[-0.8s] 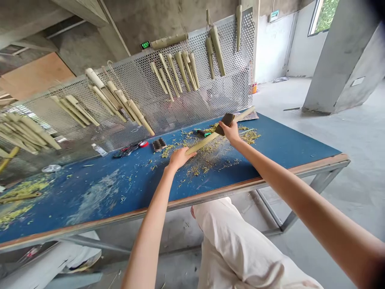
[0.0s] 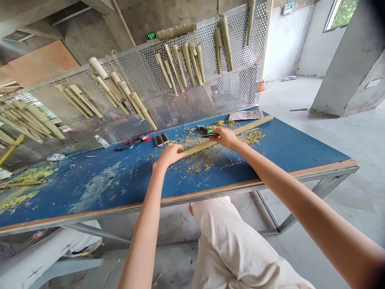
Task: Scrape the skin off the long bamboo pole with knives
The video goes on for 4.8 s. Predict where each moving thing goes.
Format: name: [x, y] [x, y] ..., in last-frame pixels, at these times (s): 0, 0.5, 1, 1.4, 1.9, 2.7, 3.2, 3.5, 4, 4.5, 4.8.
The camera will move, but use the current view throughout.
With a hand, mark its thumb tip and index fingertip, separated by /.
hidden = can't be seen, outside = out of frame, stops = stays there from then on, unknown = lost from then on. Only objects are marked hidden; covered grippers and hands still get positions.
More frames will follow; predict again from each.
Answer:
dark flat scraper blade: [211, 136] [214, 123] [206, 134] [203, 139] [202, 140] [198, 140] stops
left hand: [187, 152]/[184, 153] [198, 144]/[195, 133] [200, 137]/[203, 139] [197, 143]/[199, 142] [197, 144]/[197, 148] [193, 143]/[192, 148] stops
right hand: [211, 137]/[211, 136] [214, 127]/[212, 125] [212, 134]/[208, 128] [215, 134]/[217, 138] stops

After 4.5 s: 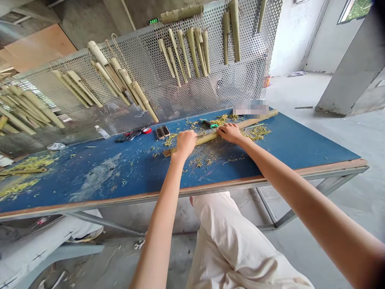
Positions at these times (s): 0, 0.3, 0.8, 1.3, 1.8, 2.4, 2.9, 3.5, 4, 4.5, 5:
dark flat scraper blade: [200, 134] [200, 134] [200, 134] [200, 134] [196, 135] [194, 136] [198, 135] [197, 135] [194, 136] stops

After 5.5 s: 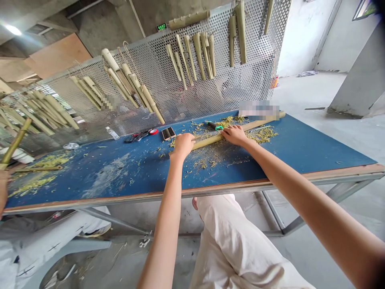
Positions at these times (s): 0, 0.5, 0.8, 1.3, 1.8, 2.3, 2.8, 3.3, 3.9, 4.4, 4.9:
dark flat scraper blade: [198, 137] [195, 132] [205, 137] [211, 131] [209, 134] [208, 134] [207, 134] [208, 135] stops
left hand: [194, 141]/[194, 145] [194, 136]/[194, 137] [199, 139]/[202, 140] [205, 136]/[206, 137] [203, 138]/[203, 140] stops

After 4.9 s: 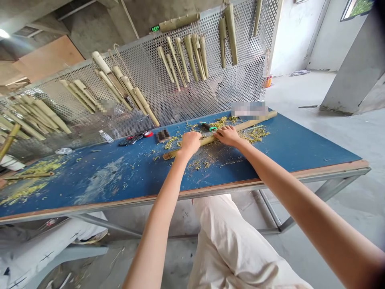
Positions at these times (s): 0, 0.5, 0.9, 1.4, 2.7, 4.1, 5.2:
dark flat scraper blade: [205, 136] [205, 136] [204, 136] [202, 137] [206, 135] [206, 137] [218, 131]
right hand: [214, 133]/[216, 135] [214, 133]/[216, 135] [214, 133]/[217, 135] [214, 133]/[216, 135] [214, 133]/[216, 135] [206, 137]/[198, 128] [211, 132]/[213, 135]

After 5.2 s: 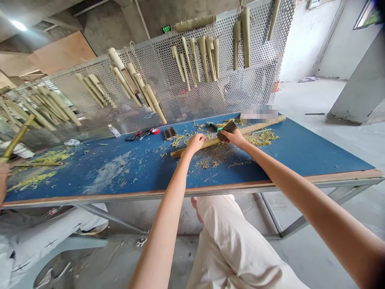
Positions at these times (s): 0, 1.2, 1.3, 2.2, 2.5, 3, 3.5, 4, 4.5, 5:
dark flat scraper blade: [227, 131] [217, 139] [217, 140] [216, 142] [215, 143] [212, 143] [218, 142] [213, 143] [218, 142] [213, 144]
right hand: [220, 131]/[221, 135] [216, 141]/[215, 141] [216, 141]/[215, 142] [214, 143]/[213, 143] [213, 143]/[212, 144] [214, 143]/[212, 144] [216, 143]/[215, 144] [215, 144]/[214, 144] [216, 143]/[216, 143] [214, 143]/[212, 144]

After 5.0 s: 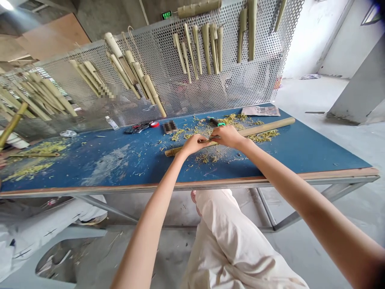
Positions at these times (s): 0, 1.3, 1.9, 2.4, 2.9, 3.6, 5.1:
dark flat scraper blade: [213, 138] [216, 137] [213, 138] [215, 136] [213, 138] [229, 128] [226, 133]
right hand: [214, 138]/[212, 139] [215, 137]/[214, 138] [214, 136]/[213, 139] [215, 136]/[213, 138] [215, 136]/[214, 138] [227, 130]/[225, 129] [224, 132]/[225, 133]

